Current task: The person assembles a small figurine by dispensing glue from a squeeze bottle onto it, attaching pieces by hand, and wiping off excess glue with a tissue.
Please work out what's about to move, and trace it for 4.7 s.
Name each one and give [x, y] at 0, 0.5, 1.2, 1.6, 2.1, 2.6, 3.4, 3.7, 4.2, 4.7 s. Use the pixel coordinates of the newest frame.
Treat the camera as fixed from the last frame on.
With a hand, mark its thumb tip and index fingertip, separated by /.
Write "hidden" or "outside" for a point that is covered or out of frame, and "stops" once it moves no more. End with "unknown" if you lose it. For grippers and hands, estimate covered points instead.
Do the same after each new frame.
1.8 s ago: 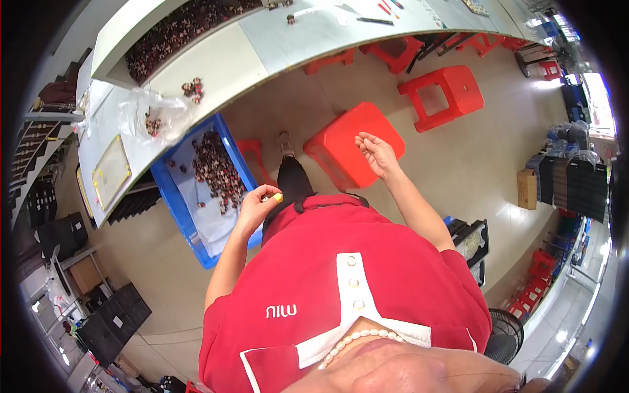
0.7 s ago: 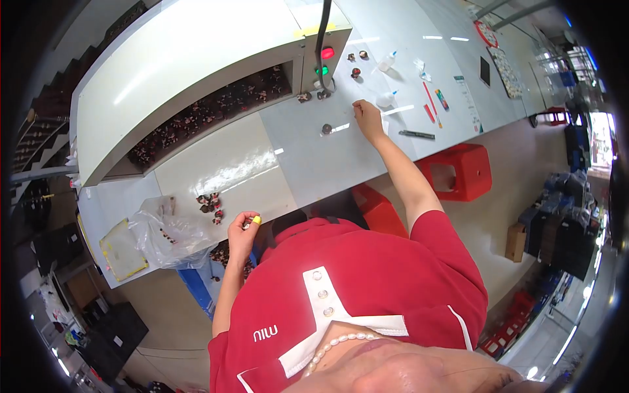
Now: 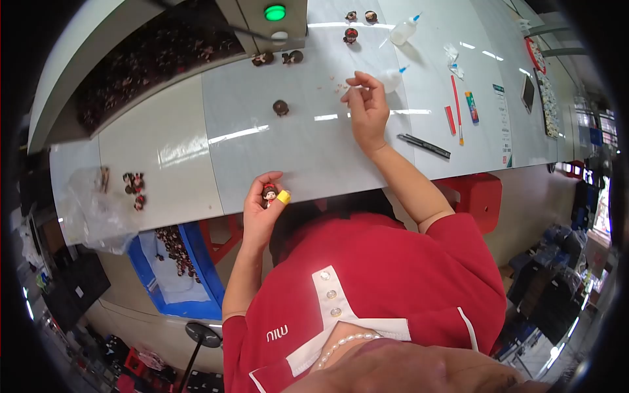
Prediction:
small brown-haired figurine in red: [269, 195] [303, 246] [307, 196] [324, 192] [338, 177] [340, 175] [341, 177] [337, 179] [334, 181] [337, 187]
tiny flesh-colored figurine piece: hidden hidden hidden [351, 159] [353, 161] [354, 164] hidden hidden [341, 147] [341, 147]
left hand: [285, 197]/[281, 176] [314, 253]/[299, 226] [318, 211]/[304, 182] [332, 206]/[321, 177] [345, 191]/[334, 163] [348, 189]/[337, 161] [348, 187]/[339, 163] [341, 188]/[333, 164] [327, 189]/[325, 165] [329, 195]/[331, 166]
right hand: [353, 90]/[356, 77] [357, 111]/[353, 106] [342, 115]/[342, 110] [358, 159]/[346, 152] [362, 161]/[348, 155] [362, 162]/[354, 154] [355, 145]/[351, 139] [352, 143]/[349, 138] [404, 118]/[404, 104] [412, 86]/[392, 77]

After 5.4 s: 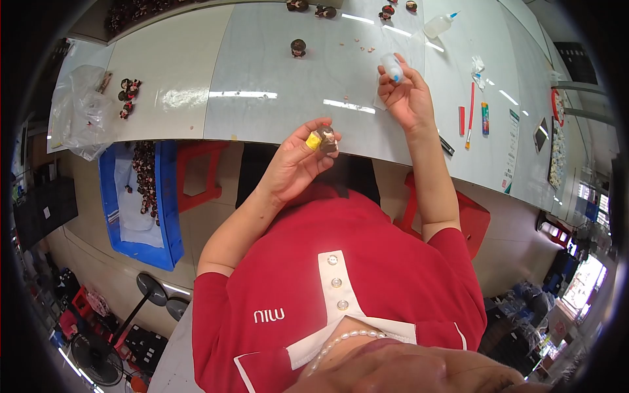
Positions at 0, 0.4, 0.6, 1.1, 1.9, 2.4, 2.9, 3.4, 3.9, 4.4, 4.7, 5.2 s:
small brown-haired figurine in red: [326, 140] [333, 151] [334, 152] [334, 153] [333, 153] [334, 152] [330, 150] [325, 149] [320, 150] [317, 151] [329, 150] [332, 154]
glue squeeze bottle with blue nozzle: [392, 69] [381, 89] [384, 94] [389, 100] [389, 103] [389, 106] [397, 81] [404, 61] stops
tiny flesh-colored figurine piece: [345, 100] [345, 100] [345, 100] [345, 100] [345, 100] [345, 100] [345, 100] [345, 100] [341, 113] [336, 130] [333, 142] [333, 144]
left hand: [315, 137]/[330, 121] [319, 141]/[337, 139] [320, 144]/[338, 145] [319, 144]/[337, 146] [319, 144]/[336, 145] [319, 143]/[335, 145] [316, 141]/[337, 141] [310, 141]/[333, 130] [305, 140]/[329, 133] [303, 140]/[325, 134] [314, 142]/[331, 136] [319, 144]/[331, 139]
right hand: [403, 66]/[392, 60] [393, 85]/[385, 72] [394, 93]/[392, 72] [393, 106]/[402, 77] unknown

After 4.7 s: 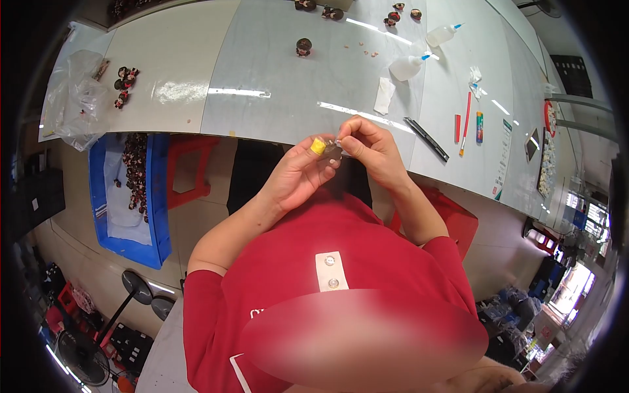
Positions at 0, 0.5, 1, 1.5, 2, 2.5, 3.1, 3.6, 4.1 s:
tiny flesh-colored figurine piece: [337, 142] [336, 145] [341, 157] [341, 167] [338, 159] hidden hidden hidden hidden
left hand: [317, 142]/[333, 137] [322, 144]/[333, 140] [325, 148]/[332, 133] [334, 159]/[339, 136] [323, 147]/[330, 124] [326, 145]/[332, 121] [329, 151]/[313, 124] [326, 148]/[312, 127] [318, 139]/[332, 140]
right hand: [345, 141]/[340, 140] [346, 149]/[344, 145] [349, 158]/[347, 149] [348, 171]/[348, 159] [344, 165]/[346, 149] [342, 160]/[344, 147] [350, 148]/[352, 138] [354, 147]/[353, 139] [358, 145]/[356, 141]

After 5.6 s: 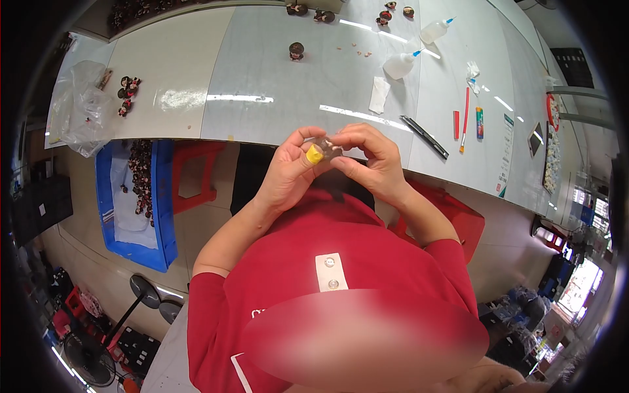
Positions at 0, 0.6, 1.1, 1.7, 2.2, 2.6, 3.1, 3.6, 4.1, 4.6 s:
folded white tissue: [379, 94] [379, 94] [379, 94] [379, 94] [379, 94] [379, 94] [361, 110] [337, 138] [340, 139] [391, 114]
left hand: [316, 148]/[323, 131] [319, 147]/[327, 122] [320, 150]/[325, 126] [323, 153]/[327, 127] [323, 149]/[327, 125] [321, 147]/[322, 122] [319, 146]/[317, 120] [323, 150]/[318, 128] [324, 154]/[320, 129] [315, 144]/[318, 121]
right hand: [338, 161]/[337, 141] [327, 166]/[330, 125] [327, 168]/[328, 128] [329, 168]/[333, 131] [329, 167]/[333, 127] [337, 167]/[339, 126] [365, 121]/[369, 116] [344, 156]/[344, 149] [344, 152]/[348, 146] [388, 118]/[393, 114]

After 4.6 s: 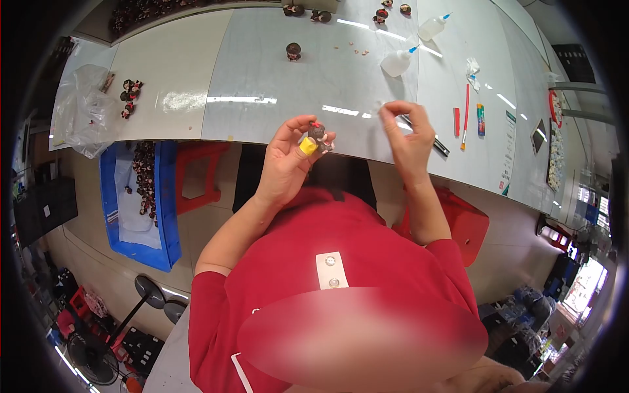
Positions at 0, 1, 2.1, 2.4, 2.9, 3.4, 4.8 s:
small brown-haired figurine in red: [318, 138] [333, 143] [334, 141] [336, 142] [335, 141] [336, 157] [327, 142]
left hand: [311, 142]/[314, 119] [320, 143]/[328, 112] [320, 139]/[329, 116] [321, 143]/[328, 117] [324, 143]/[337, 120] [340, 174]/[339, 133] [337, 154]/[329, 126]
right hand: [385, 115]/[390, 110] [325, 156]/[325, 121] [330, 160]/[333, 120] [332, 159]/[337, 123] [333, 158]/[339, 128] [344, 160]/[339, 141] [342, 145]/[331, 127]

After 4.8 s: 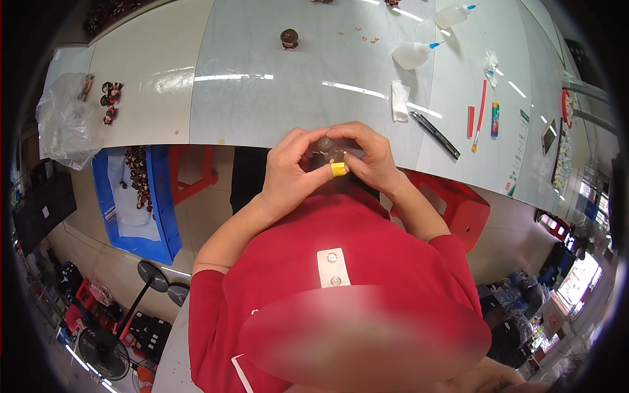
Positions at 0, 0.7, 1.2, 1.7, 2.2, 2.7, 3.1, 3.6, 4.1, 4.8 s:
small brown-haired figurine in red: [329, 151] [327, 146] [318, 151] [308, 162] [315, 167] [322, 175] [322, 173] [322, 173] [323, 173] [315, 174]
glue squeeze bottle with blue nozzle: [413, 55] [413, 55] [413, 55] [411, 59] [389, 171] [394, 178] [394, 178] [390, 177] [389, 178] [379, 183]
left hand: [340, 167]/[331, 134] [334, 160]/[331, 132] [307, 158]/[327, 125] [298, 174]/[316, 135] [320, 186]/[320, 137] [332, 192]/[322, 159] [330, 189]/[320, 157] unknown
right hand: [345, 150]/[333, 133] [340, 147]/[334, 130] [411, 83]/[441, 63] [397, 66]/[405, 57] [381, 184]/[384, 157] [383, 190]/[393, 165] [384, 190]/[395, 164] [380, 189]/[388, 164] [381, 189]/[389, 166] [372, 192]/[380, 171]

